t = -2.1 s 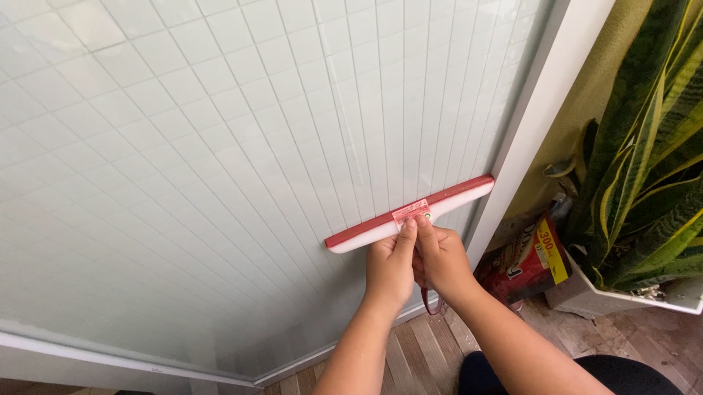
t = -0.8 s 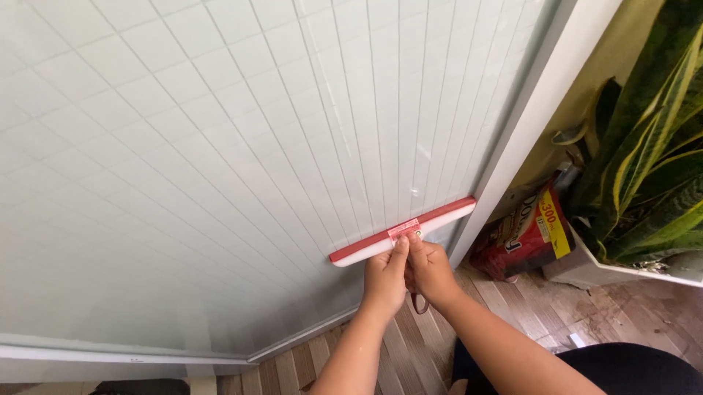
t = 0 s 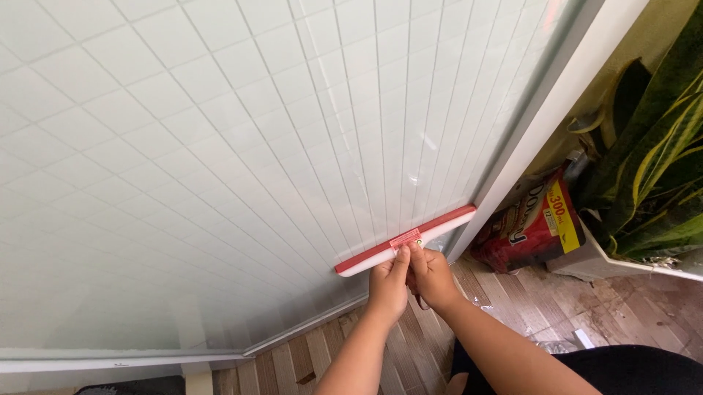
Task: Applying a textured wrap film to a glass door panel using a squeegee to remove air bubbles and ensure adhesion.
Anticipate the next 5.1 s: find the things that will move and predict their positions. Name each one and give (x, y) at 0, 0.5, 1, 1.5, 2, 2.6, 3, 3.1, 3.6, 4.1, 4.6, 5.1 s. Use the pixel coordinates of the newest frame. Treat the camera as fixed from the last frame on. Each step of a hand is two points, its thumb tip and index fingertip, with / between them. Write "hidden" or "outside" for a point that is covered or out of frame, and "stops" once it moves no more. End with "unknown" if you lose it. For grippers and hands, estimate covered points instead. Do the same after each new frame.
red and white squeegee: (409, 245) (410, 248) (406, 261) (394, 280) (377, 256) (214, 241) (232, 217) (267, 195) (391, 152) (477, 121) (505, 103) (544, 91)
left hand: (407, 241)/(422, 268) (407, 245)/(422, 268) (405, 260)/(415, 259) (388, 287)/(394, 283) (379, 272)/(391, 274) (173, 317)/(133, 246) (223, 270)/(138, 189) (267, 254)/(187, 168) (414, 210)/(357, 123) (503, 191)/(458, 93) (547, 186)/(490, 76) (571, 177)/(533, 65)
right hand: (412, 241)/(409, 276) (413, 245)/(409, 280) (410, 258)/(411, 290) (396, 279)/(390, 309) (377, 269)/(370, 293) (238, 238)/(320, 245) (255, 208)/(326, 219) (290, 193)/(356, 206) (405, 149)/(442, 178) (481, 128)/(522, 155) (512, 109)/(553, 148) (556, 108)/(586, 145)

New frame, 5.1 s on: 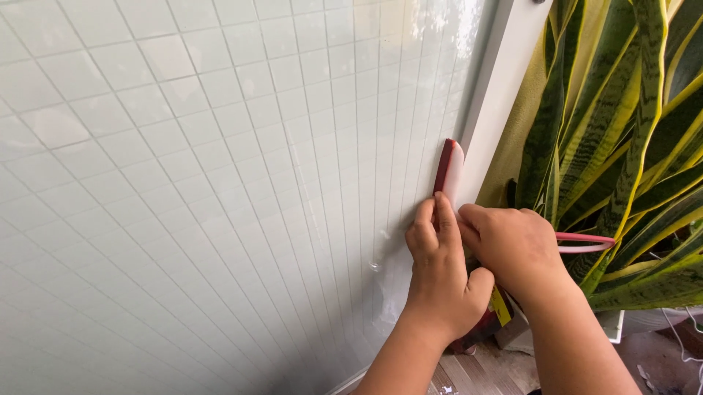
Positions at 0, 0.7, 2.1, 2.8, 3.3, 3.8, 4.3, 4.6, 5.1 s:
red and white squeegee: (453, 213) (460, 223) (419, 170) (455, 150) (460, 150) (464, 153) (474, 156) (413, 261) (421, 258)
left hand: (475, 269)/(441, 200) (485, 307)/(448, 216) (475, 244)/(447, 133) (523, 223)/(480, 122) (545, 219)/(484, 126) (548, 217)/(493, 155) (553, 227)/(496, 145) (478, 339)/(421, 245) (473, 330)/(426, 247)
right hand: (463, 221)/(486, 245) (460, 226)/(483, 254) (427, 170)/(461, 211) (481, 170)/(492, 205) (487, 178)/(481, 206) (490, 182)/(476, 202) (495, 172)/(487, 210) (414, 261)/(434, 290) (420, 253)/(446, 283)

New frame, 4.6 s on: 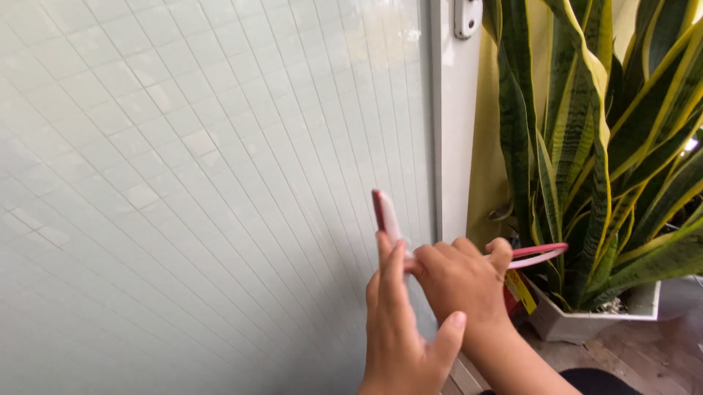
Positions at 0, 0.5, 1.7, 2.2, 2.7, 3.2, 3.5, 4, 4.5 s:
red and white squeegee: (404, 257) (416, 254) (438, 205) (440, 218) (392, 209) (435, 207) (439, 207) (430, 245) (401, 263)
left hand: (455, 313)/(399, 242) (462, 309)/(411, 244) (499, 261)/(442, 192) (510, 275)/(451, 202) (490, 259)/(423, 201) (506, 279)/(449, 203) (489, 282)/(444, 208) (485, 311)/(433, 244) (457, 318)/(406, 260)
right hand: (411, 258)/(433, 281) (419, 250)/(447, 275) (444, 214)/(469, 244) (447, 219)/(469, 246) (409, 224)/(401, 216) (445, 219)/(454, 236) (444, 213)/(463, 244) (443, 238)/(461, 268) (414, 266)/(434, 288)

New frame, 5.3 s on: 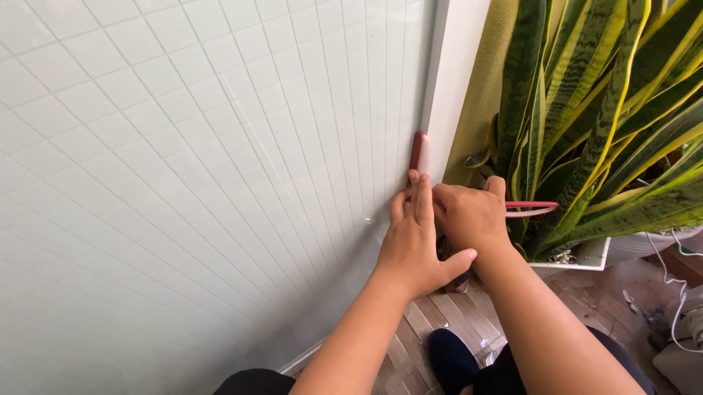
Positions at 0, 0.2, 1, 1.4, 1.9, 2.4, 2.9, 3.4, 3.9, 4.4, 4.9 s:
red and white squeegee: (427, 184) (428, 189) (392, 234) (409, 220) (415, 218) (423, 212) (387, 272) (395, 261) (402, 256) (420, 240) (383, 264)
left hand: (470, 259)/(422, 175) (468, 263)/(421, 179) (442, 272)/(377, 205) (452, 264)/(393, 194) (457, 260)/(401, 196) (458, 261)/(410, 201) (426, 294)/(376, 264) (422, 296)/(381, 245) (435, 284)/(389, 235) (448, 274)/(411, 232) (435, 298)/(379, 257)
right hand: (434, 195)/(441, 203) (431, 200)/(442, 210) (393, 244)/(411, 250) (414, 232)/(427, 240) (422, 232)/(431, 242) (429, 233)/(434, 242) (409, 286)/(415, 292) (403, 273)/(405, 273) (408, 265)/(407, 267) (422, 260)/(421, 264) (391, 288)/(399, 293)

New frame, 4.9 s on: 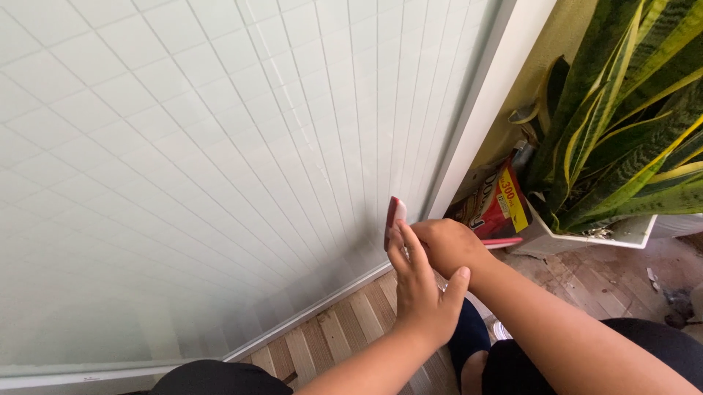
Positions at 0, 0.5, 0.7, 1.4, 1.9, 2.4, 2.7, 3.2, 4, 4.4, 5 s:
red and white squeegee: (402, 226) (406, 205) (413, 202) (430, 196) (435, 194) (437, 192) (438, 192) stops
left hand: (461, 268)/(400, 219) (472, 253)/(409, 196) (480, 251)/(414, 192) (492, 247)/(434, 186) (491, 247)/(439, 185) (493, 246)/(442, 183) (492, 246)/(442, 183) (493, 246)/(444, 183) (493, 249)/(446, 184) (491, 251)/(447, 186) (485, 253)/(446, 187)
right hand: (407, 252)/(416, 258) (416, 223)/(419, 230) (427, 220)/(427, 229) (443, 215)/(446, 224) (449, 218)/(450, 223) (451, 216)/(454, 221) (452, 218)/(455, 222) (455, 219)/(456, 221) (456, 225)/(457, 224) stops

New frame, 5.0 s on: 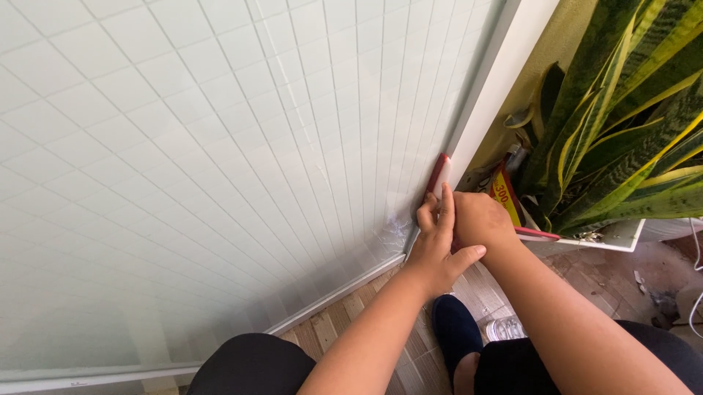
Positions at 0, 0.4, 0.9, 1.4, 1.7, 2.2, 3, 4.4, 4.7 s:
red and white squeegee: (440, 191) (441, 191) (443, 206) (354, 298) (257, 325) (130, 355) (48, 352) outside outside
left hand: (482, 252)/(444, 187) (477, 255)/(444, 186) (473, 277)/(445, 200) (322, 342)/(302, 285) (144, 377)/(159, 331) outside outside outside outside
right hand: (452, 228)/(454, 224) (450, 231)/(454, 229) (442, 246)/(444, 249) (367, 312)/(387, 313) (252, 342)/(296, 348) (130, 374)/(134, 378) (216, 302)/(175, 314) (122, 284)/(73, 235) (135, 276)/(71, 242)

